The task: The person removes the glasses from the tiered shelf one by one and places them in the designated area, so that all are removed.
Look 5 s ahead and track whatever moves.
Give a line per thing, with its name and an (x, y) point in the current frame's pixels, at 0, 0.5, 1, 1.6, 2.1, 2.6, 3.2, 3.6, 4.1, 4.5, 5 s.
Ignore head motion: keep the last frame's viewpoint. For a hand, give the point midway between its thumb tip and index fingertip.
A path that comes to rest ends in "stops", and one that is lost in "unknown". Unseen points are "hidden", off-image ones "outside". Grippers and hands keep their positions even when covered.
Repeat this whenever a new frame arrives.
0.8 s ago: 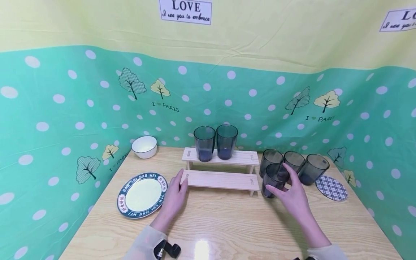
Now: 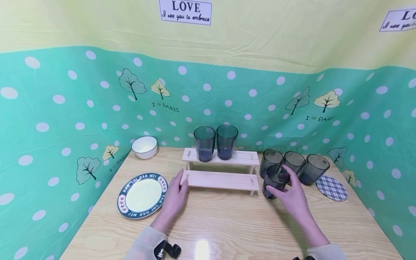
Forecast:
dark translucent glass mug: (275, 182) (276, 183) (283, 185) stops
dark translucent glass mug: (226, 142) (226, 142) (226, 142) (226, 142) (226, 142) (226, 142) (226, 142) (226, 142) (226, 143) (228, 145) (230, 150)
right hand: (275, 176) (276, 176) (280, 167) (255, 147) (236, 136) (227, 131) (222, 133) (222, 133) (222, 134) (223, 137) (226, 143)

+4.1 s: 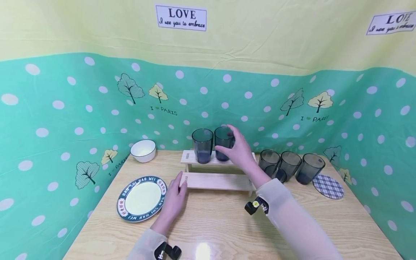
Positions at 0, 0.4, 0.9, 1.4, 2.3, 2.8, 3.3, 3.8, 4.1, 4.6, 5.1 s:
dark translucent glass mug: (224, 144) (225, 146) (227, 151) (240, 159) (271, 176) (293, 178) (305, 180) (300, 181) (298, 181) stops
right hand: (219, 135) (221, 138) (224, 144) (235, 152) (269, 168) (292, 170) (304, 171) (301, 173) (298, 174) stops

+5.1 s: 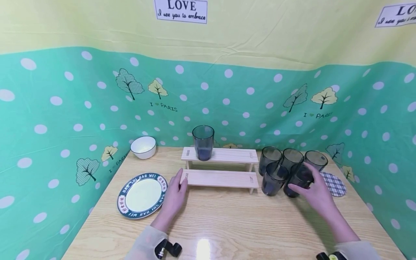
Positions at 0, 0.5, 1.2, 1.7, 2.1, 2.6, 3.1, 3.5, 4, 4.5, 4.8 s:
right hand: (297, 173) (304, 168) (289, 152) (254, 145) (233, 141) (216, 137) (208, 134) (201, 133) stops

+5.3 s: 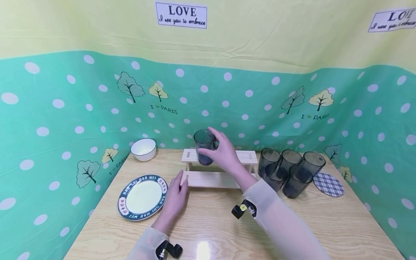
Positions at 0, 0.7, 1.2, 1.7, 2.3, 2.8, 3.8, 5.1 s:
dark translucent glass mug: (205, 147) (212, 151) (220, 158) (234, 166) (261, 174) (280, 178) (326, 182) (319, 183)
right hand: (201, 138) (207, 144) (216, 150) (231, 159) (260, 166) (282, 169) (329, 173) (325, 173)

